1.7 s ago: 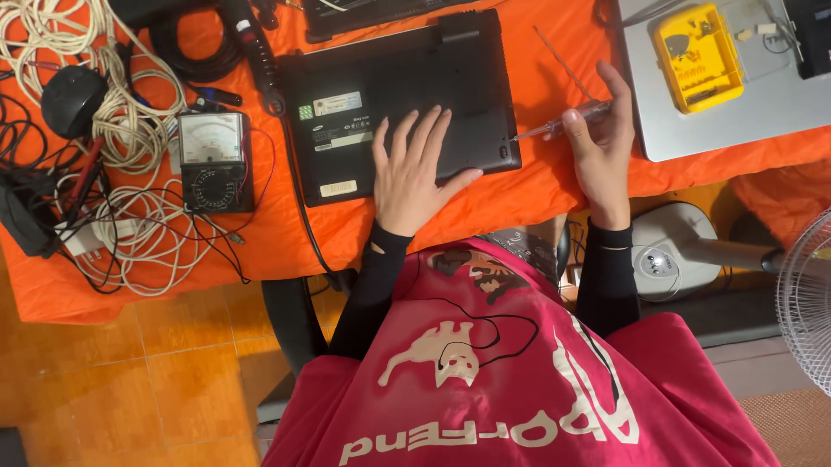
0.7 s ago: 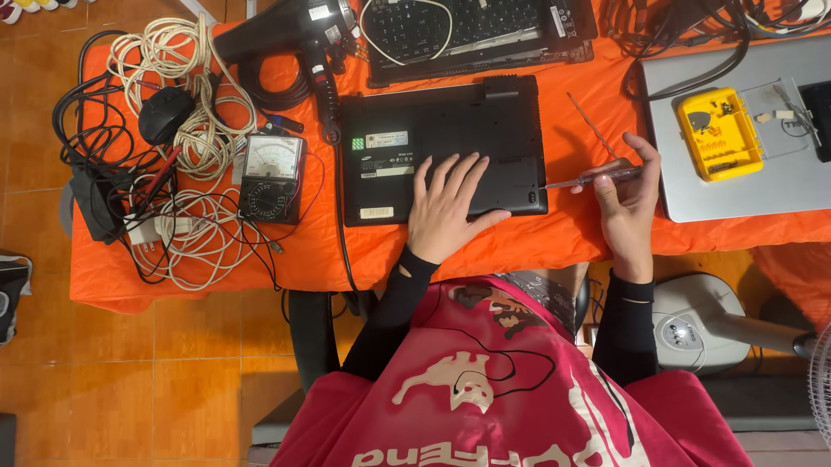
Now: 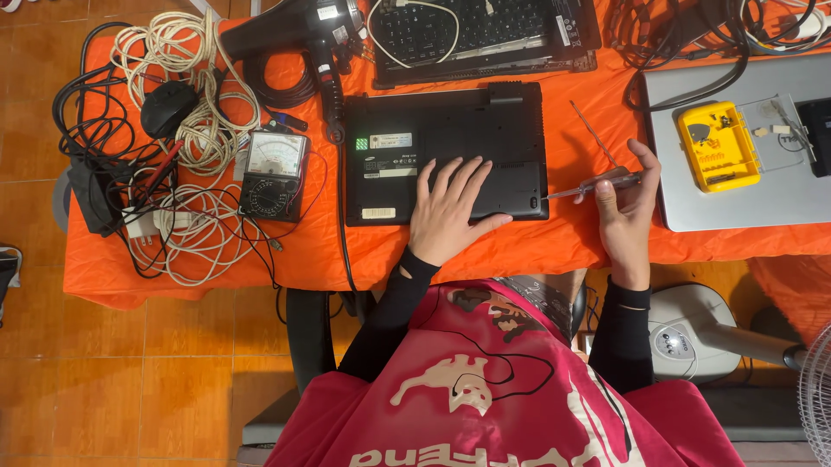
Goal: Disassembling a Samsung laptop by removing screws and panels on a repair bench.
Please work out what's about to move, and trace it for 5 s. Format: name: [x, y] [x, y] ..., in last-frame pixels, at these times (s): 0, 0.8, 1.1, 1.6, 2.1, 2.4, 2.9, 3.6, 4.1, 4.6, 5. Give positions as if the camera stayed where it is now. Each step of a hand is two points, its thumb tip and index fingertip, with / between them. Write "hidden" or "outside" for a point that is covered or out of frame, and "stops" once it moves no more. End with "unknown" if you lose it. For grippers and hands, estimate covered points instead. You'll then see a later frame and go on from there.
left hand: [508, 218]/[483, 163] [509, 220]/[483, 167] [509, 219]/[482, 166] [506, 218]/[480, 165] [505, 223]/[480, 169] [505, 222]/[480, 169] [505, 223]/[480, 169] [506, 221]/[480, 168] [506, 219]/[480, 166] [507, 183]/[503, 155] [505, 165]/[507, 166]
right hand: [597, 181]/[628, 148] [594, 181]/[630, 147] [593, 186]/[630, 150] [593, 184]/[622, 154] [597, 183]/[630, 149] [597, 184]/[628, 148] [597, 187]/[626, 163] [594, 184]/[618, 162] [594, 181]/[616, 162] [597, 177]/[617, 160] [592, 183]/[612, 166]

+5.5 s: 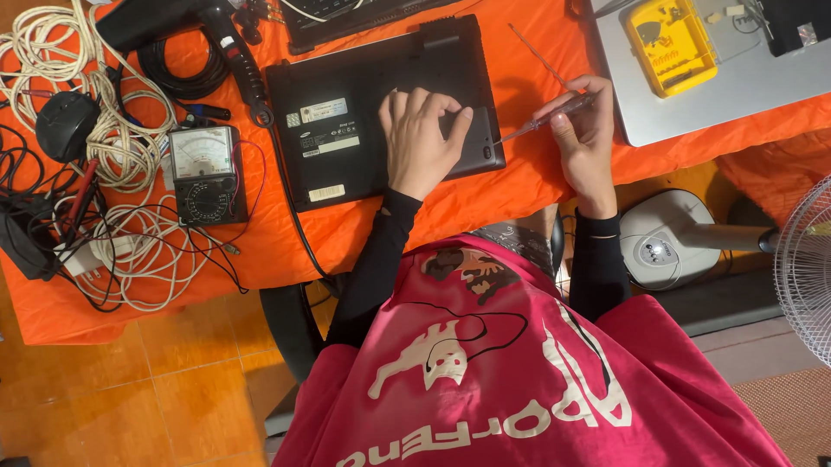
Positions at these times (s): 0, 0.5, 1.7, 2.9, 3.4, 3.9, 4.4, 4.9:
left hand: [467, 112]/[452, 114] [465, 109]/[450, 111] [469, 113]/[453, 114] [466, 111]/[450, 113] [466, 112]/[452, 113] [468, 110]/[456, 113] [489, 112]/[475, 106] [486, 127]/[468, 115]
right hand: [549, 112]/[570, 86] [551, 112]/[571, 82] [558, 115]/[581, 84] [552, 122]/[575, 101] [551, 111]/[574, 85] [547, 124]/[571, 92] [540, 125]/[561, 95] [539, 126]/[570, 79]

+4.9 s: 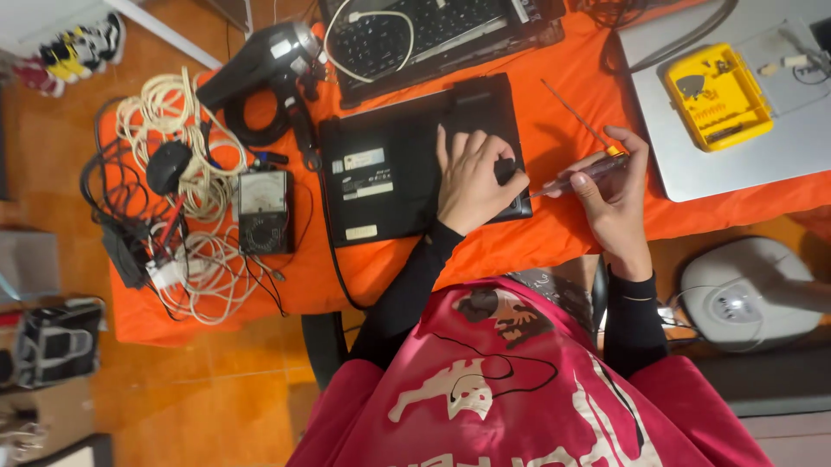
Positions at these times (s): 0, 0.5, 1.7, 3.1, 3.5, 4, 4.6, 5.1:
clear-handled tester screwdriver: [578, 175] [573, 177] [565, 179] [553, 147] [538, 140] [541, 142] [542, 149] [523, 136]
right hand: [572, 174]/[604, 132] [567, 172]/[605, 133] [564, 170]/[597, 134] [565, 165]/[571, 149] [554, 170]/[555, 151] [556, 179]/[555, 159] [544, 196]/[545, 176] [510, 227]/[525, 160]

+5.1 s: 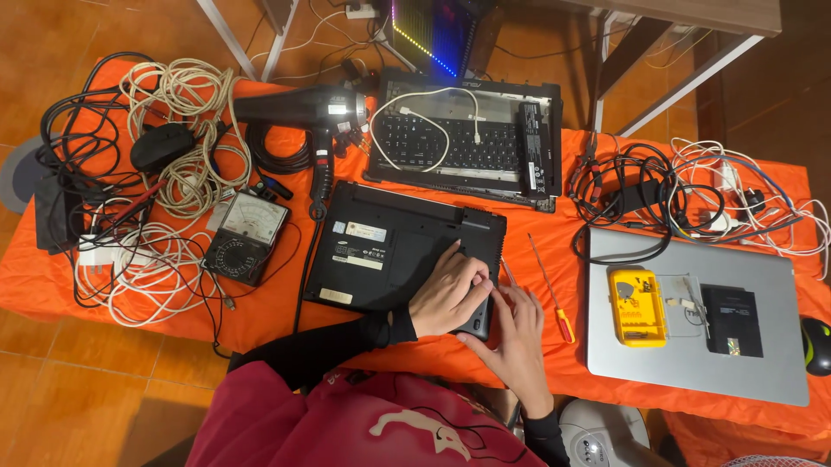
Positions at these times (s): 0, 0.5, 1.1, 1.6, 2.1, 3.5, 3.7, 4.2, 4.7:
black L-shaped laptop cover panel: [415, 270] [415, 270] [415, 270] [415, 270] [415, 270] [450, 299] [452, 302] [425, 289] [425, 289]
left hand: [487, 286]/[482, 280] [486, 296]/[479, 284] [441, 325]/[427, 282] [446, 329]/[435, 275] [449, 326]/[440, 273] [473, 331]/[459, 284] [473, 329]/[459, 281] [404, 313]/[395, 241] [405, 318]/[399, 243]
right hand: [459, 335]/[494, 285] [463, 331]/[490, 289] [456, 334]/[486, 284] [468, 336]/[483, 283] [472, 315]/[486, 280] [479, 318]/[488, 279] [482, 314]/[472, 283] [477, 314]/[464, 287] [477, 312]/[478, 280]

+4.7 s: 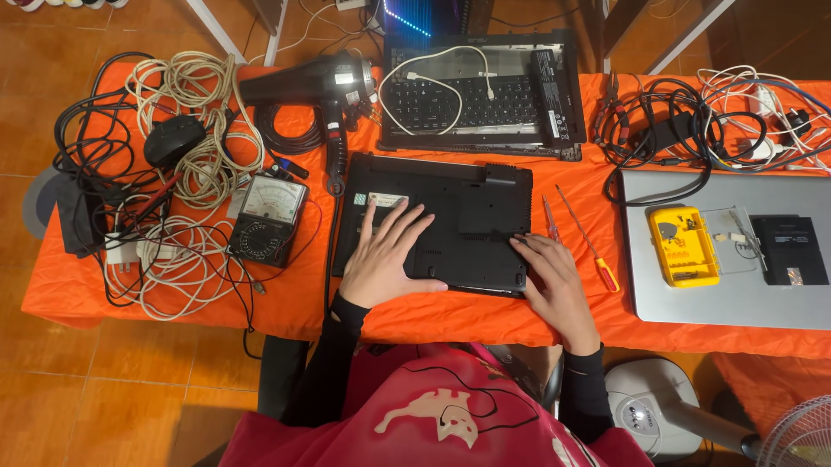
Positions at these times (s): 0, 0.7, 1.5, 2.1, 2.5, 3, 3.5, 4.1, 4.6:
black L-shaped laptop cover panel: [461, 256] [462, 254] [460, 254] [462, 247] [434, 176] [321, 148] [332, 153] [349, 160] [350, 158]
left hand: [444, 291]/[428, 215] [442, 291]/[424, 214] [443, 293]/[425, 210] [433, 267]/[404, 201] [416, 209]/[404, 136] [312, 151]/[310, 105] [341, 161]/[359, 145] [339, 160]/[373, 153] [341, 163]/[380, 161]
right hand: [518, 275]/[515, 241] [504, 268]/[525, 230] [507, 272]/[528, 234] [521, 273]/[521, 256] [487, 229]/[478, 208] [433, 230]/[440, 167] [447, 206]/[458, 164] [463, 207]/[468, 168] [465, 209]/[470, 172]

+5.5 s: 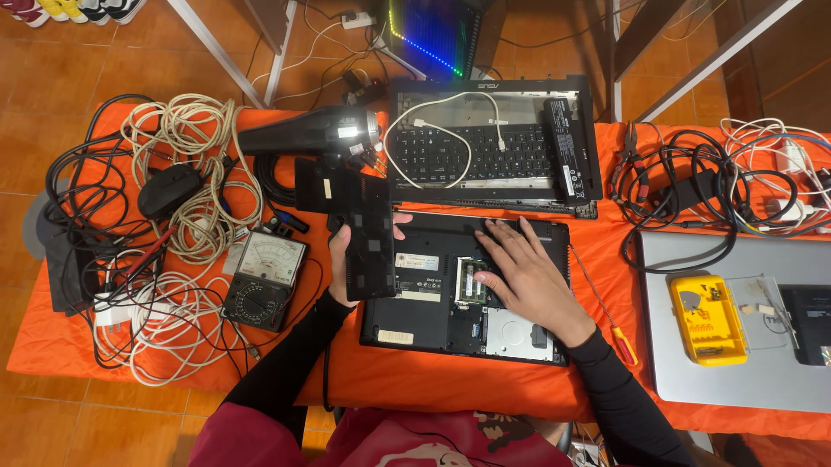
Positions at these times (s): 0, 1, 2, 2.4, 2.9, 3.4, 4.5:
black L-shaped laptop cover panel: [356, 219] [356, 217] [343, 204] stops
left hand: [345, 223]/[394, 238] [345, 223]/[389, 218] [318, 207]/[372, 190] [319, 206]/[370, 191] [313, 206]/[374, 195] stops

